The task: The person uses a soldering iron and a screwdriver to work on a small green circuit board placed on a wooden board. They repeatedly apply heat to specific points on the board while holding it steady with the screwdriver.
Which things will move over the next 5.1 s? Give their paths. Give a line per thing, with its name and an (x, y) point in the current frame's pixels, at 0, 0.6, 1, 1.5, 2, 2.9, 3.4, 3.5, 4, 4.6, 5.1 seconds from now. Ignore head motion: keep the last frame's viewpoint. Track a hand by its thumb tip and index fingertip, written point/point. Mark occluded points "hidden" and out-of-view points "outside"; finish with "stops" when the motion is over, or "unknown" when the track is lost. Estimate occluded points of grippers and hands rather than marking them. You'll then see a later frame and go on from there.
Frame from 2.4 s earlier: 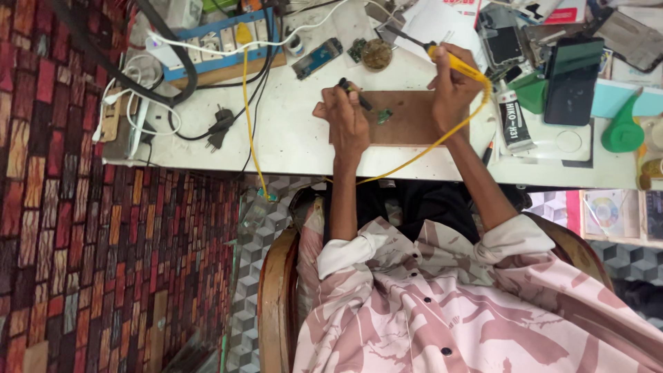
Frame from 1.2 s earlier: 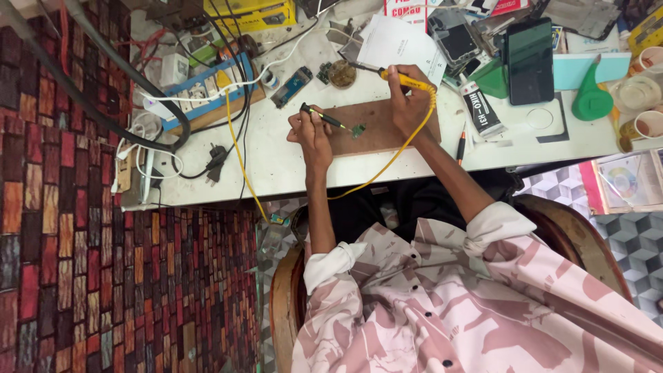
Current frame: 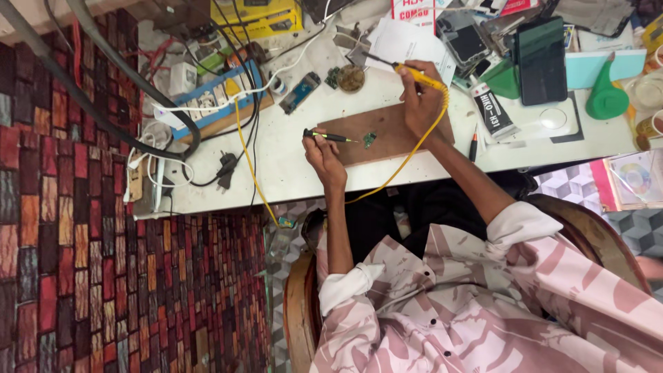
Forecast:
yellow soldering iron: (406, 70) (405, 74) (394, 81) (380, 90) (377, 89) (394, 83) (399, 84) (399, 84) (395, 84) (392, 87) (407, 81)
black and green screwdriver: (329, 137) (331, 136) (328, 134) (336, 137) (328, 134) (334, 146) (337, 154) (336, 155) (335, 137) (340, 134) (340, 141)
left hand: (317, 134)/(325, 131) (320, 134)/(330, 133) (316, 133)/(325, 130) (323, 131)/(333, 130) (319, 133)/(326, 132) (318, 146)/(330, 143) (329, 154)/(337, 155) (327, 155)/(333, 155) (330, 135)/(336, 131) (332, 129)/(339, 126) (333, 138)/(341, 137)
right hand: (403, 70)/(405, 65) (404, 72)/(405, 70) (386, 81)/(390, 77) (372, 99)/(373, 89) (373, 100)/(372, 97) (393, 89)/(395, 77) (393, 90)/(400, 78) (397, 90)/(400, 80) (394, 89)/(394, 81) (387, 94)/(392, 83) (410, 87)/(407, 80)

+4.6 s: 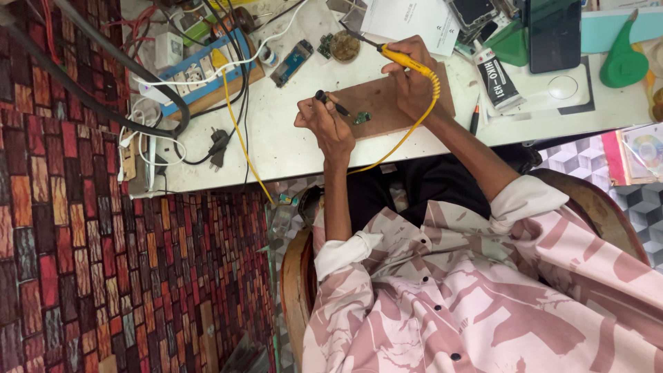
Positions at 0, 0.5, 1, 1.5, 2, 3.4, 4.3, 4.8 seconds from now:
yellow soldering iron: (391, 53) (407, 46) (409, 46) (450, 93) (439, 85) (443, 85) (441, 84) (436, 88)
left hand: (327, 101)/(336, 97) (329, 111)/(337, 110) stops
right hand: (385, 61)/(391, 48) (411, 53)/(407, 45) (415, 55)/(406, 55) (479, 72)/(463, 85) (465, 60)/(446, 77) (470, 61)/(450, 79) (468, 60)/(450, 80) (455, 65)/(446, 87)

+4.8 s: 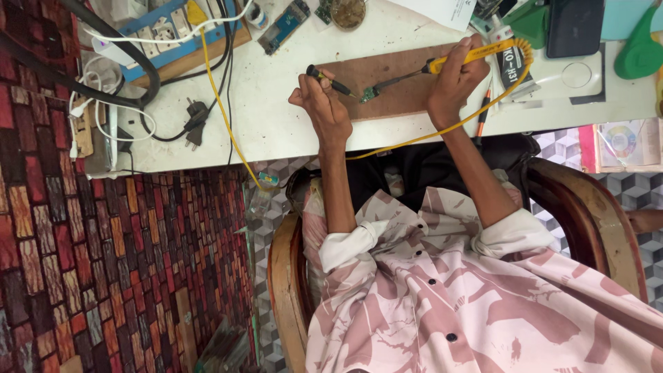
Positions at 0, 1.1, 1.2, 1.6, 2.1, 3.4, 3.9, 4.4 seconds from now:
yellow soldering iron: (440, 65) (434, 58) (441, 42) (435, 29) (432, 33) stops
black and green screwdriver: (333, 82) (324, 69) (322, 67) (332, 91) (310, 119) (321, 105) (313, 117) (298, 190)
small green circuit board: (369, 94) (369, 94) (369, 94) (369, 94) (369, 94) (349, 99) stops
left hand: (323, 78)/(333, 79) (310, 64)/(323, 61) (308, 60)/(318, 55) (325, 109)/(333, 90) (313, 123)/(310, 117) (326, 106)/(325, 102) (312, 120)/(311, 117) (267, 228)/(259, 220)
right hand: (464, 40)/(450, 65) (459, 41)/(442, 58) (471, 28)/(451, 40) (455, 27)/(444, 24) (452, 34)/(440, 29) (448, 36)/(434, 33) (449, 36)/(438, 34) (450, 34)/(441, 31)

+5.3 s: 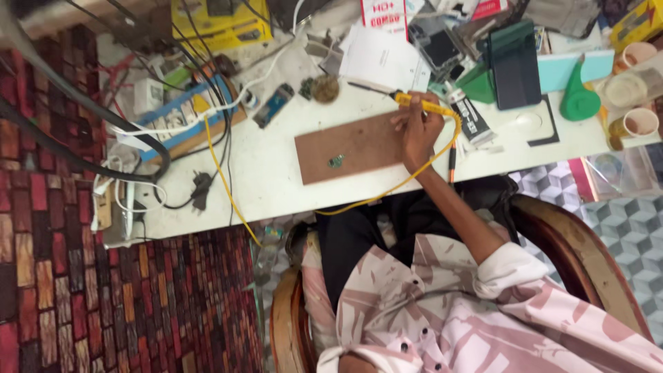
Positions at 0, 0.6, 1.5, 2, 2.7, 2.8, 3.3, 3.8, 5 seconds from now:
yellow soldering iron: (403, 98) (395, 88) (396, 94) (394, 94) (368, 86) (369, 85) (362, 89) (365, 90) (377, 90)
black and green screwdriver: (296, 209) (298, 189) (304, 181) (302, 164) (306, 142) (307, 142) (303, 149) (299, 154) (295, 159)
left hand: (302, 317)/(300, 315) (289, 194)/(294, 191) (292, 182)/(300, 178) (292, 166)/(301, 165) (296, 137)/(306, 140) (296, 138)/(307, 141) (288, 148)/(300, 146) (282, 154)/(296, 153) (276, 154)/(290, 153)
right hand: (416, 96)/(409, 96) (408, 82)/(400, 86) (411, 88)/(404, 91) (406, 90)/(400, 93) (376, 77)/(373, 84) (375, 78)/(373, 85) (363, 86)/(364, 85) (364, 88)/(366, 87) (389, 84)/(382, 89)

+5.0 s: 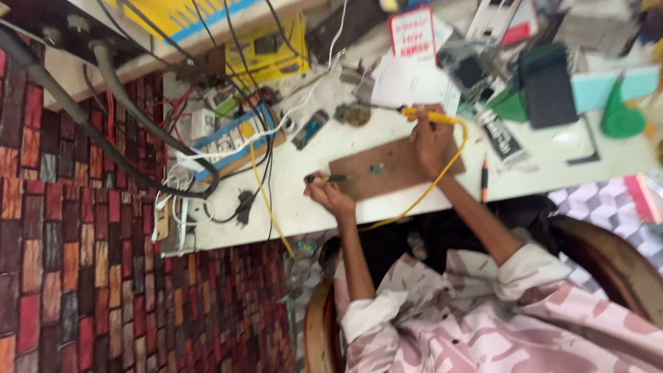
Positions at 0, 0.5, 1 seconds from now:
yellow soldering iron: (409, 112) (421, 131) (424, 124)
black and green screwdriver: (330, 178) (337, 178) (345, 173)
left hand: (312, 174)/(326, 172) (319, 178)/(331, 177) (333, 170)/(344, 171)
right hand: (420, 106)/(413, 111) (444, 120)/(427, 131) (434, 126)/(428, 119)

